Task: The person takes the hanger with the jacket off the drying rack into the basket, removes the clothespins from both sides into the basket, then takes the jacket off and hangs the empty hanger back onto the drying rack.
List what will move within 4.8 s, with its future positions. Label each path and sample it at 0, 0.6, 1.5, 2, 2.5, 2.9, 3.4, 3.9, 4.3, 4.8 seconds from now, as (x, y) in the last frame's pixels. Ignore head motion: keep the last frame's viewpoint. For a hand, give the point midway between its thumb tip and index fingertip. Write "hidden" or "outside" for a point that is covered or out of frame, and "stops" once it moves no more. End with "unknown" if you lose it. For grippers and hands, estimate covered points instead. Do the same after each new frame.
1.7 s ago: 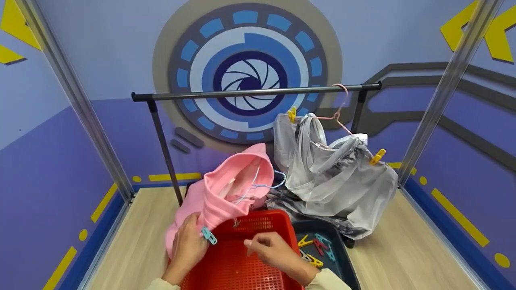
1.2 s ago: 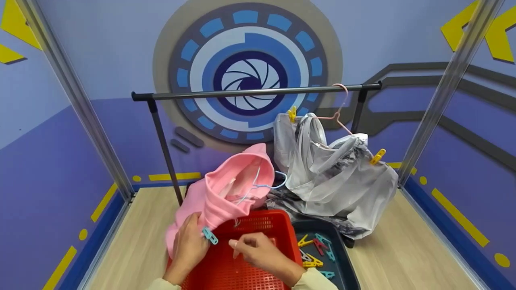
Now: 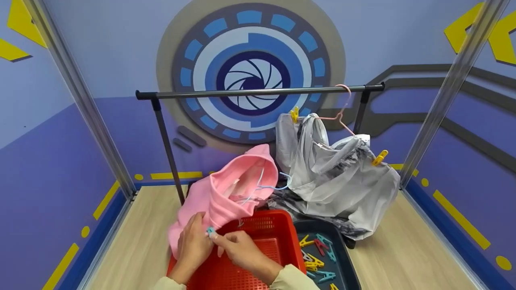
teal clothespin: (211, 232) (213, 234) (217, 235) (220, 241) (234, 236) (243, 233) (255, 230) (268, 225) (279, 223) (292, 221)
right hand: (219, 247) (221, 249) (227, 251) (230, 256) (242, 251) (251, 247) (262, 242) (273, 238) (283, 236) (295, 234)

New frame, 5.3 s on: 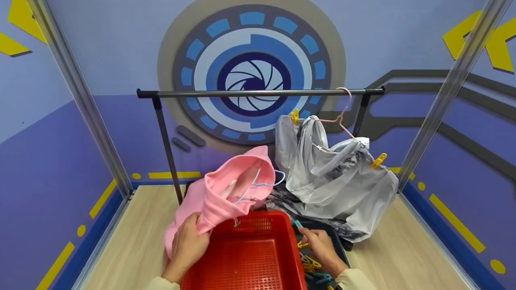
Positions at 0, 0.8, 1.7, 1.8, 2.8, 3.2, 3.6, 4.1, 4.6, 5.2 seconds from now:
pink jacket: (218, 197) (220, 198) (224, 203) (224, 203) (225, 207) (223, 209) (222, 210) stops
light blue wire hanger: (253, 185) (256, 190) (264, 210) (265, 211) (266, 219) (268, 220) (269, 222) (263, 222) (262, 224) (280, 223)
left hand: (210, 223) (210, 224) (208, 229) (208, 230) (206, 235) (200, 241) (198, 245) (219, 243) (245, 232) (222, 240)
right hand: (303, 237) (305, 239) (291, 217) (288, 218) (283, 229) (288, 227) (292, 225) (288, 227) stops

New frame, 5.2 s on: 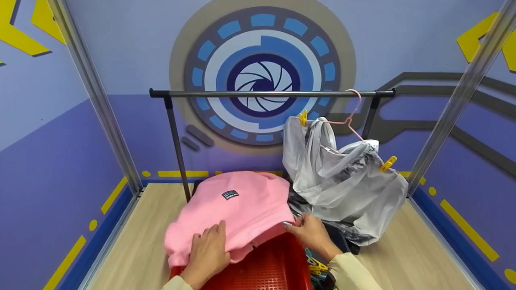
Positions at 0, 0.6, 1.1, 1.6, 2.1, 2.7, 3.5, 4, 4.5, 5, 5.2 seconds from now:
light blue wire hanger: (286, 224) (291, 226) (295, 227) (265, 245) (268, 243) (265, 240) (259, 230) (254, 227) (241, 224) (228, 201) (227, 193)
left hand: (228, 239) (227, 250) (228, 252) (228, 253) (230, 249) (235, 255) (228, 243) (224, 245) (208, 248) (190, 234) (193, 226)
right hand: (294, 229) (299, 230) (299, 230) (301, 232) (303, 234) (297, 239) (291, 225) (289, 223) (290, 217) (295, 222) (294, 223)

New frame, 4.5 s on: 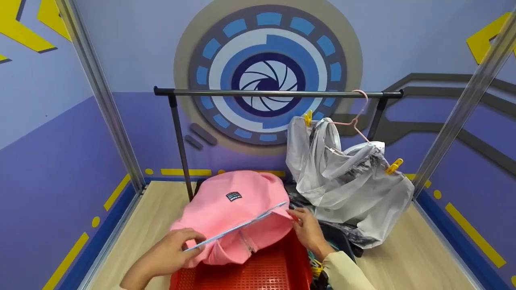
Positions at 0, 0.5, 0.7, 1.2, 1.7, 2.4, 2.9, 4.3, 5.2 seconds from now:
light blue wire hanger: (244, 225) (231, 201) (230, 193) (219, 158) (215, 139) stops
left hand: (211, 248) (193, 233) (196, 225) (200, 196) (203, 176) (206, 179) (204, 193) (246, 242) (234, 218)
right hand: (293, 218) (297, 224) (297, 224) (295, 223) (295, 224) (295, 224) (295, 218) (296, 187) (296, 200)

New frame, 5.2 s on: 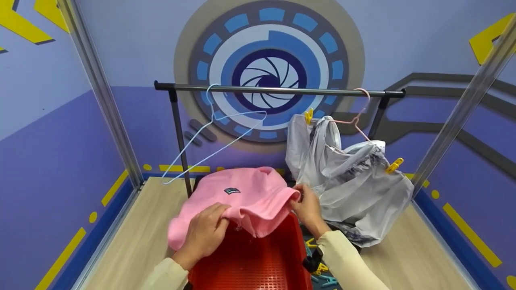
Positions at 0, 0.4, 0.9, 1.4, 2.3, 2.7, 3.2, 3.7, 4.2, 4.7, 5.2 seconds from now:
pink jacket: (234, 204) (233, 200) (232, 197) (230, 199) (231, 200) (227, 203) (226, 203) (224, 204) stops
left hand: (233, 216) (219, 205) (208, 192) (209, 192) (228, 205) (228, 211) (230, 204) (241, 215) (248, 225) (249, 214) (254, 207)
right hand: (295, 198) (293, 201) (286, 205) (283, 208) (277, 209) (272, 209) (266, 214) (269, 210) (267, 203) (261, 202) (258, 212)

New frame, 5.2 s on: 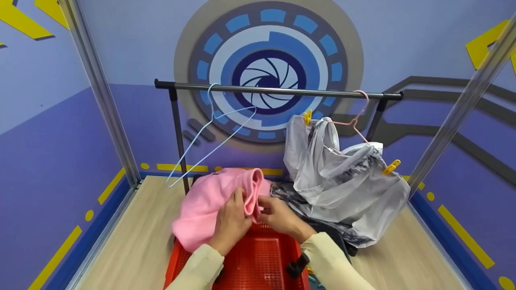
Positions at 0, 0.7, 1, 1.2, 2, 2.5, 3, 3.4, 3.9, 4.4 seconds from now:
left hand: (252, 206) (254, 202) (252, 203) (260, 207) (247, 207) (245, 193) (245, 198) stops
right hand: (257, 212) (253, 210) (262, 207) (263, 206) (258, 199) (250, 206) (263, 207) (281, 219) (287, 237) (292, 240)

